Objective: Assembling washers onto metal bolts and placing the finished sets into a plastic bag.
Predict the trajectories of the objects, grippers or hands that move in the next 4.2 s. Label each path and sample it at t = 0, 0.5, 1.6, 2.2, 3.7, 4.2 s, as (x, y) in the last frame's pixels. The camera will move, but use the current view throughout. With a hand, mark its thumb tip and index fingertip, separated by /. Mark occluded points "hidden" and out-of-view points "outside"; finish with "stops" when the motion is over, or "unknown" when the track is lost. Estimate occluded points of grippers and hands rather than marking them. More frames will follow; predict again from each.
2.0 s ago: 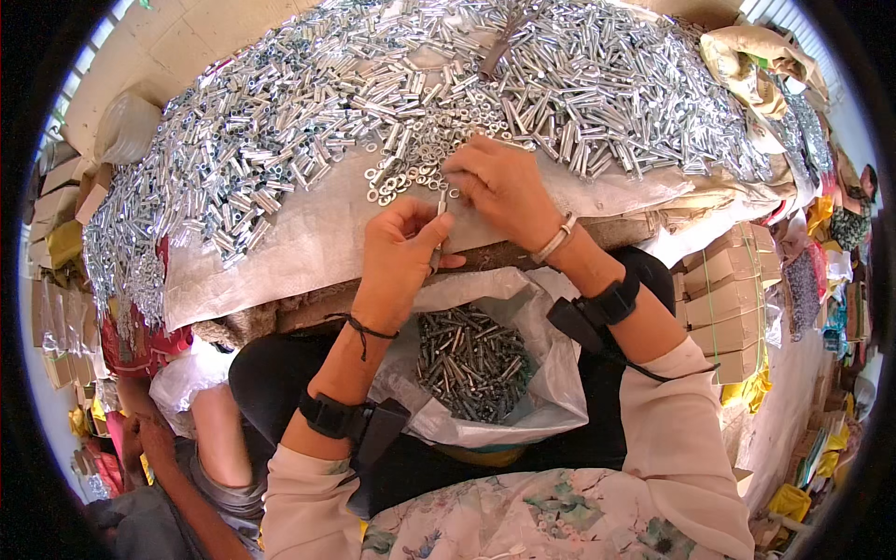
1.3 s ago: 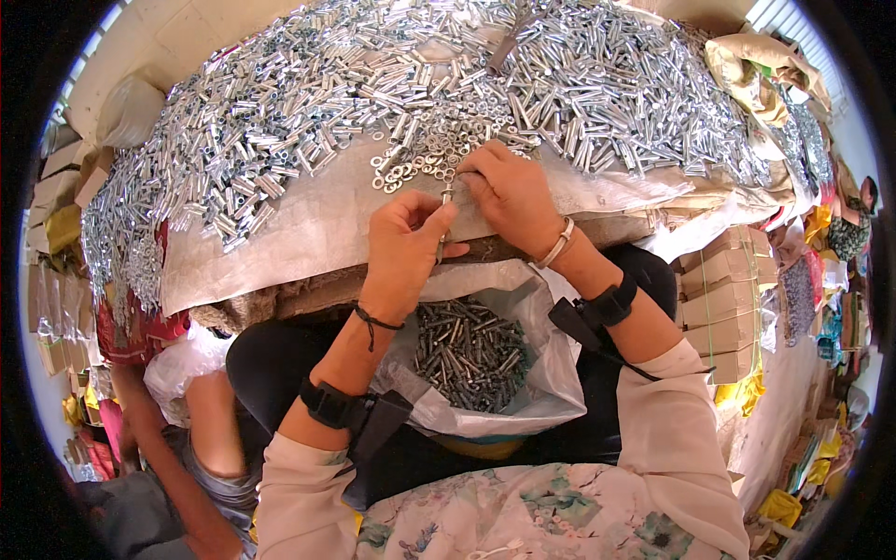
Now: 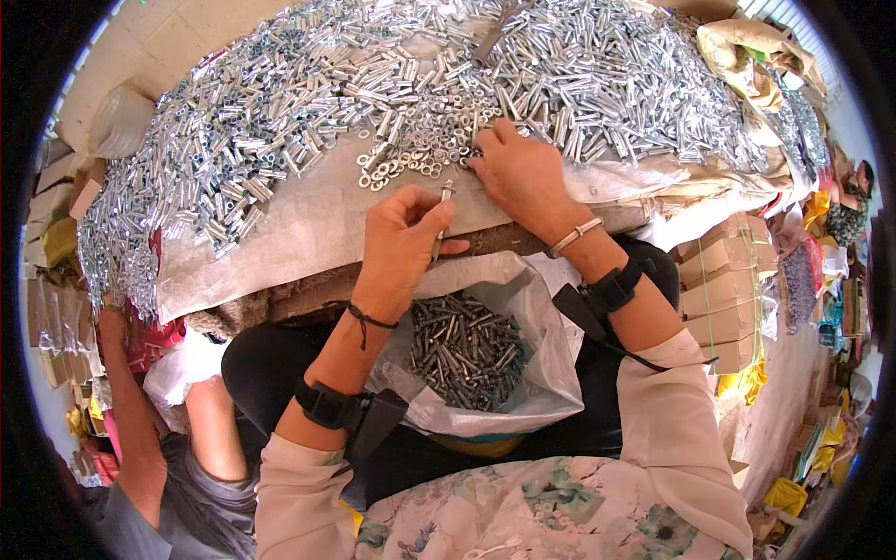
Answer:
silver bolt with sleeve: (445, 203) (446, 198) (419, 209) (406, 208) hidden hidden
silver bolt with sleeve: hidden hidden hidden hidden (407, 191) (401, 208)
left hand: (451, 201)/(451, 210) (452, 204)/(451, 216) (427, 191)/(425, 195) (413, 181)/(411, 193) (402, 187)/(406, 190) (391, 179)/(405, 196)
right hand: (487, 158)/(489, 152) (462, 179)/(459, 175) (398, 378)/(364, 312) (385, 420)/(335, 405) (436, 195)/(428, 182) (434, 164)/(435, 152)

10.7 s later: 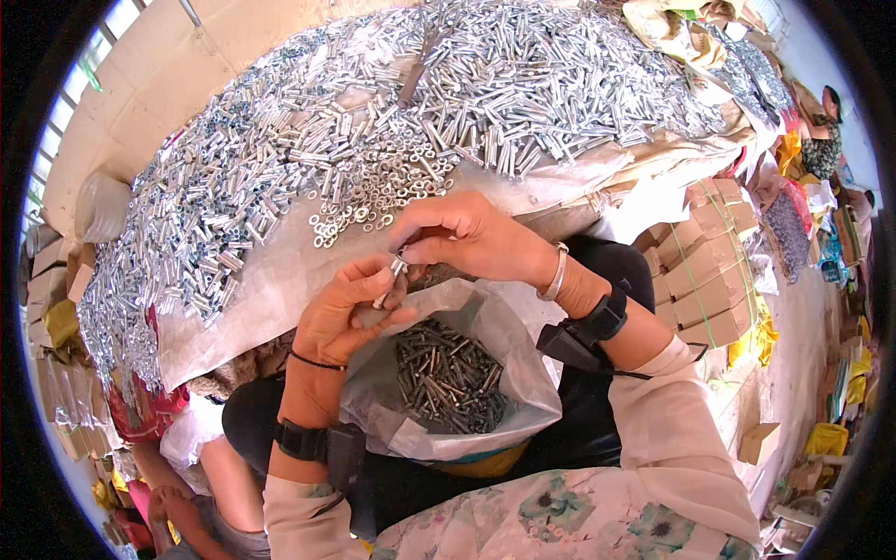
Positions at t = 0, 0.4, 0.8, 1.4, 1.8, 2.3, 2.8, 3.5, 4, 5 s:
silver bolt with sleeve: (391, 277) (394, 273) (398, 261) (394, 258) (394, 258) (393, 255) (372, 246) hidden hidden hidden
silver bolt: hidden hidden hidden hidden hidden hidden hidden hidden (466, 177) (398, 204)
small silver nut: (400, 260) (401, 260) (404, 246) (399, 240) (398, 243) (396, 240) (371, 231) hidden hidden hidden
left hand: (387, 267)/(399, 270) (390, 270)/(398, 265) (398, 267)/(401, 267) (393, 260)/(398, 263) (401, 258)/(406, 257) (397, 255)/(402, 258) (377, 243)/(377, 250) (422, 301)/(417, 297) (423, 205)/(424, 201) (375, 245)/(378, 231)
right hand: (411, 252)/(397, 249) (411, 249)/(403, 247) (411, 243)/(400, 240) (409, 236)/(400, 232) (405, 236)/(407, 241) (400, 228)/(398, 222) (361, 444)/(306, 402) (484, 160)/(489, 152) (480, 182)/(486, 173) (407, 217)/(393, 181)

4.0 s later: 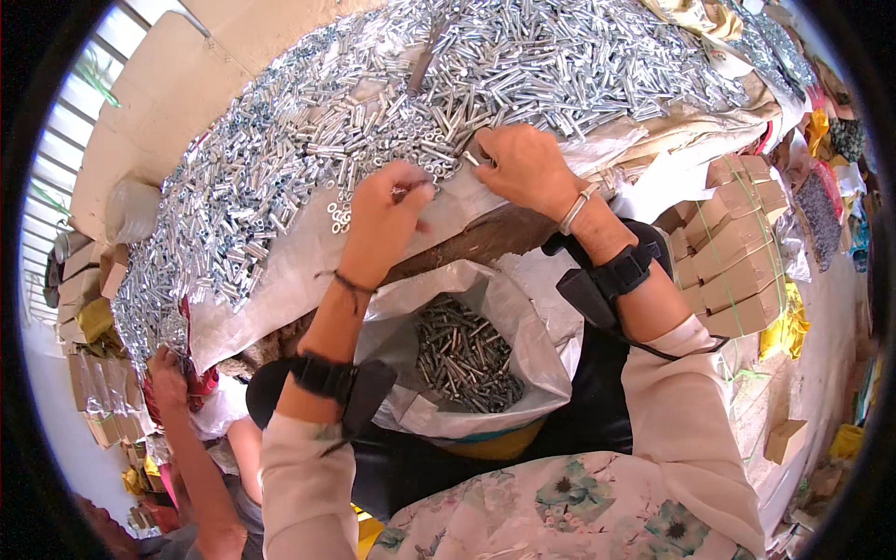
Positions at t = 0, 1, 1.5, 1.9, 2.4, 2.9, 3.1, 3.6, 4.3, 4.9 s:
silver bolt: (472, 160) (400, 190) (382, 213) (364, 229) (370, 233) (369, 237) hidden hidden hidden hidden
silver metal sleeve: hidden (381, 232) (362, 233) (355, 229) (381, 255) (375, 260) hidden hidden hidden hidden
left hand: (428, 189)/(429, 186) (382, 230)/(385, 217) (358, 238)/(369, 229) (356, 239)/(366, 230) (374, 234)/(389, 238) (377, 235)/(387, 235) (364, 237)/(370, 243) (381, 265)/(384, 240) (361, 235)/(365, 238) (388, 240)/(391, 242)
right hand: (486, 164)/(491, 155) (409, 202)/(393, 168) (400, 196)/(404, 186) (373, 236)/(370, 227) (409, 197)/(406, 192) (403, 217)/(387, 207) (394, 212)/(392, 207) (374, 244)/(374, 218) (413, 197)/(415, 193) (395, 213)/(402, 203)

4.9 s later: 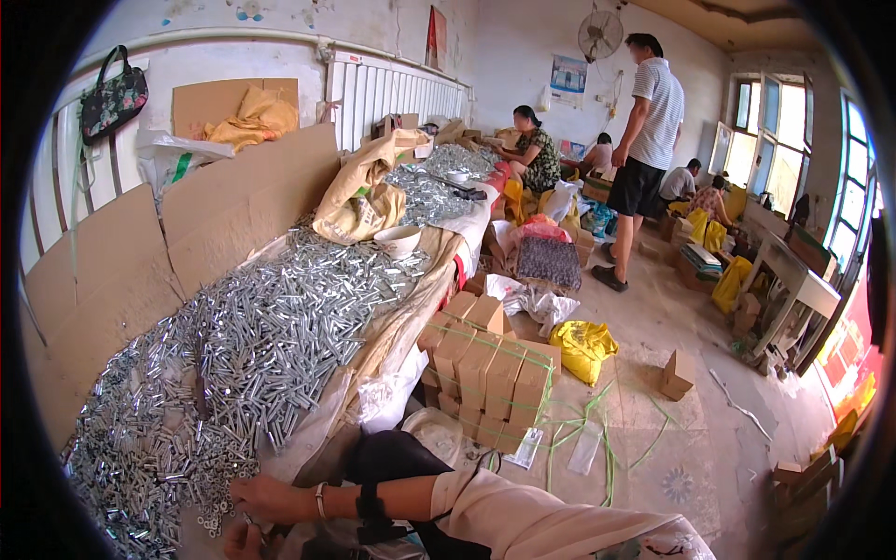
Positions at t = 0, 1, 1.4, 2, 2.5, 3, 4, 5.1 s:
left hand: (250, 526)/(253, 527) (256, 524)/(259, 520) (271, 526)/(270, 523) (262, 528)/(264, 526) (246, 524)/(248, 526) (267, 543)/(262, 539) (187, 504)/(179, 504) (232, 530)/(239, 531)
right hand: (243, 508)/(243, 499) (256, 509)/(241, 511) (258, 508)/(259, 507) (257, 514)/(257, 513) (259, 508)/(241, 490) (273, 553)/(244, 540) (275, 460)/(266, 448) (266, 518)/(256, 513)

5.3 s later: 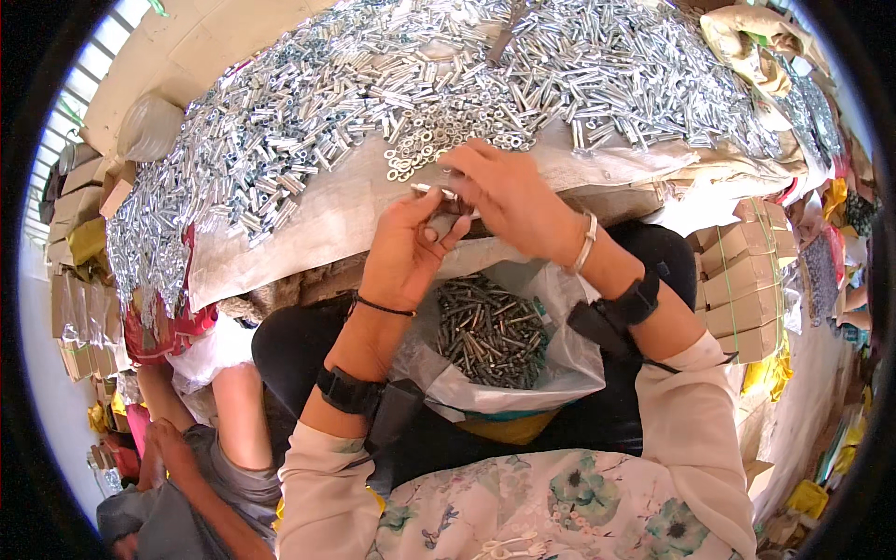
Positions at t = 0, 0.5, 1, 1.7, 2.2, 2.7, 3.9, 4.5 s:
silver bolt: (447, 193) (426, 183) (460, 190) (439, 183) (452, 187) (449, 186) (467, 195) (498, 277)
silver metal sleeve: (426, 189) (436, 211) (457, 215) (441, 212) (449, 216) (448, 214) hidden (481, 279)
small silver washer: hidden hidden (460, 175) (439, 183) (452, 187) (449, 185) hidden hidden
left hand: (432, 189)/(444, 194) (437, 191)/(452, 200) (466, 201)/(474, 202) (445, 189)/(451, 200) (456, 194)/(460, 197) (453, 193)/(455, 197) (469, 203)/(468, 200) (475, 250)/(474, 251)
right hand: (467, 189)/(452, 169) (462, 161)/(467, 154) (477, 177)/(476, 171) (467, 161)/(468, 154) (462, 173)/(461, 164) (512, 155)/(512, 148) (466, 199)/(462, 176) (511, 143)/(506, 129)

